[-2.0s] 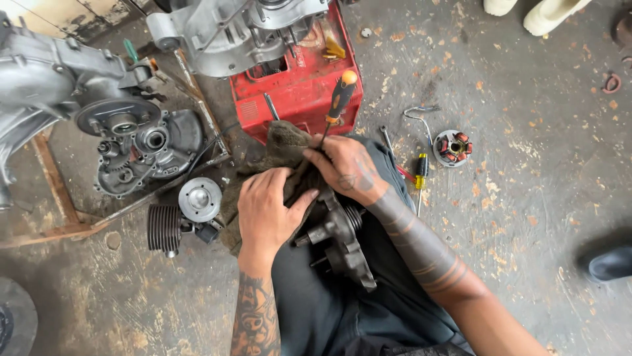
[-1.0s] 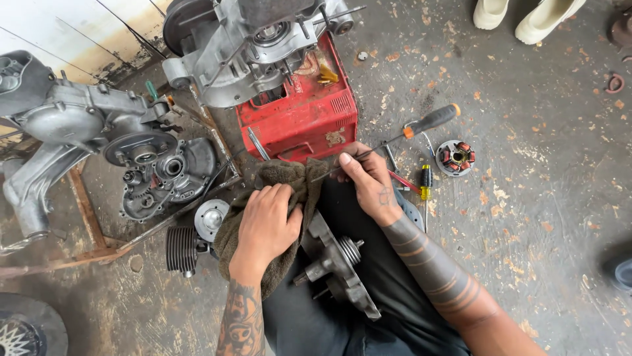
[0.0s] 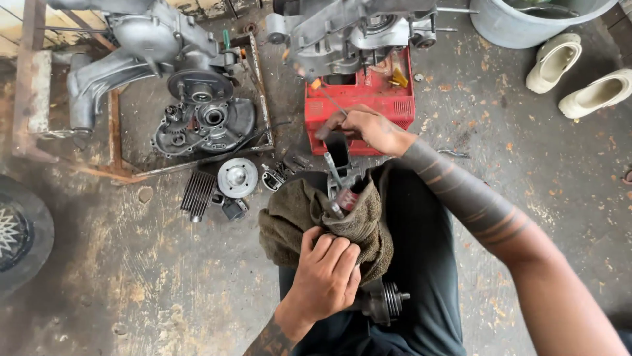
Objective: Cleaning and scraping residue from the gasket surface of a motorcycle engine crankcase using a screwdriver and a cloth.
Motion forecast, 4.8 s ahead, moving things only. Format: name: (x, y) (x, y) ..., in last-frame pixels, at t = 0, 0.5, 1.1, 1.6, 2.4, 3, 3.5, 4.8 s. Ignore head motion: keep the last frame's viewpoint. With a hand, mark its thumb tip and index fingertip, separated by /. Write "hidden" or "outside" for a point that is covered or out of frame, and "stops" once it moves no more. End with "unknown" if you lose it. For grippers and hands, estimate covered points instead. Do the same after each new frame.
black and orange screwdriver: (318, 86) (298, 92) (278, 84) (334, 31) (447, 85) (466, 102) (469, 105) (453, 99)
olive-brown cloth: (326, 225) (316, 235) (330, 265) (306, 240) (360, 160) (339, 139) (280, 179) (289, 200)
aluminium crankcase half with studs: (355, 232) (348, 231) (352, 238) (368, 231) (376, 215) (376, 211) (378, 211) (382, 220)
left hand: (358, 262)/(361, 248) (336, 276)/(333, 260) (328, 296)/(319, 286) (270, 234)/(279, 229) (333, 141)/(353, 133) (304, 128)/(318, 101) (234, 196)/(240, 182) (306, 240)/(309, 224)
right hand: (348, 123)/(325, 139) (324, 122)/(319, 141) (319, 136)/(310, 146) (395, 94)/(399, 106) (465, 112)/(452, 122) (470, 129)/(462, 124) (468, 131)/(458, 129) (450, 132)/(442, 134)

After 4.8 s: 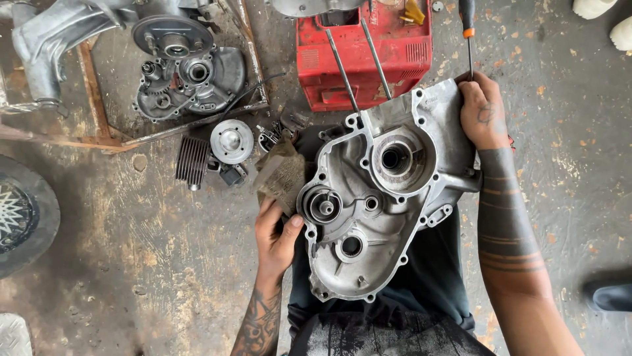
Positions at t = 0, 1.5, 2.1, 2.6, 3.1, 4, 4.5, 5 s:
black and orange screwdriver: (469, 38) (390, 30) (389, 38) (391, 38) (394, 38) (395, 40) (468, 44) (423, 71)
olive-brown cloth: (281, 176) (266, 178) (287, 165) (286, 165) (279, 172) (298, 163) (279, 166) (270, 170)
aluminium crankcase half with studs: (385, 188) (362, 192) (377, 192) (378, 186) (372, 184) (379, 188) (370, 192) (368, 189)
left hand: (303, 219)/(305, 200) (328, 219)/(312, 206) (338, 223)/(320, 186) (334, 217)/(298, 181) (280, 213)/(298, 194) (299, 201)/(320, 177) (281, 186)/(271, 162) (307, 214)/(301, 168)
right hand: (463, 80)/(453, 82) (410, 92)/(391, 84) (401, 93)/(400, 92) (403, 92)/(392, 91) (404, 93)/(394, 88) (407, 96)/(397, 90) (442, 86)/(422, 91) (362, 126)/(350, 146)

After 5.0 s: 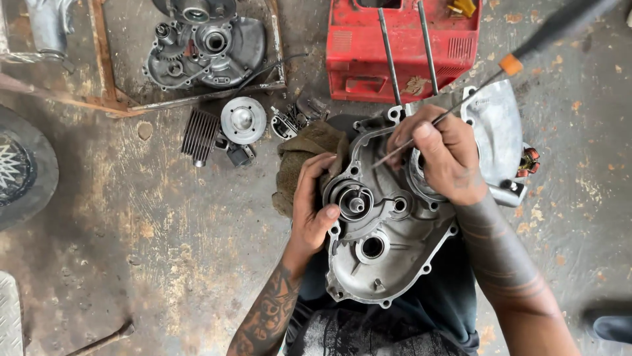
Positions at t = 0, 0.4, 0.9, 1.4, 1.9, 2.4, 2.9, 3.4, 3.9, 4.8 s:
black and orange screwdriver: (504, 70) (484, 84) (479, 94) (478, 91) (468, 119) (425, 142) (436, 130) (480, 101) (466, 100) (467, 98)
olive-brown cloth: (306, 158) (307, 155) (308, 156) (311, 153) (323, 148) (325, 143) (325, 142) (317, 158) stops
left hand: (340, 211)/(336, 158) (340, 213)/(336, 159) (339, 214)/(334, 160) (339, 212)/(333, 158) (337, 214)/(331, 162) (329, 209)/(331, 162) (327, 205)/(327, 162) (337, 213)/(309, 181) (387, 284)/(366, 253) (417, 309)/(356, 264)
right hand: (418, 123)/(397, 143) (395, 135)/(384, 151) (390, 141)/(378, 157) (392, 141)/(381, 156) (393, 155)/(386, 161) (384, 165)/(387, 162) (389, 161)/(382, 161) (438, 112)/(423, 125) (429, 111)/(417, 121) (423, 113)/(413, 124)

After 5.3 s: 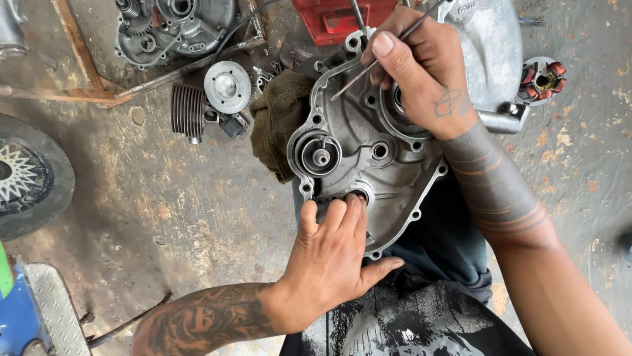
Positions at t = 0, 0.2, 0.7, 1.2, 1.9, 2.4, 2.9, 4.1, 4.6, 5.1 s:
black and orange screwdriver: (418, 23) (412, 27) (412, 31) (406, 35) (412, 38) (371, 74) (369, 74) hidden hidden hidden
aluminium crankcase half with studs: (392, 136) (391, 137) (388, 137) (387, 139) (395, 142) (395, 141) (399, 141) (394, 153) stops
left hand: (402, 258)/(359, 196) (407, 255)/(358, 204) (379, 258)/(349, 209) (381, 262)/(339, 221) (393, 262)/(349, 214) (366, 253)/(341, 215) (381, 259)/(356, 210) (379, 267)/(364, 219) (377, 270)/(363, 221) (376, 271)/(361, 223)
right hand: (379, 39)/(375, 57) (380, 38)/(374, 56) (384, 39)/(376, 54) (385, 36)/(377, 53) (390, 39)/(380, 56) (393, 42)/(385, 52) (395, 45)/(386, 58) unknown

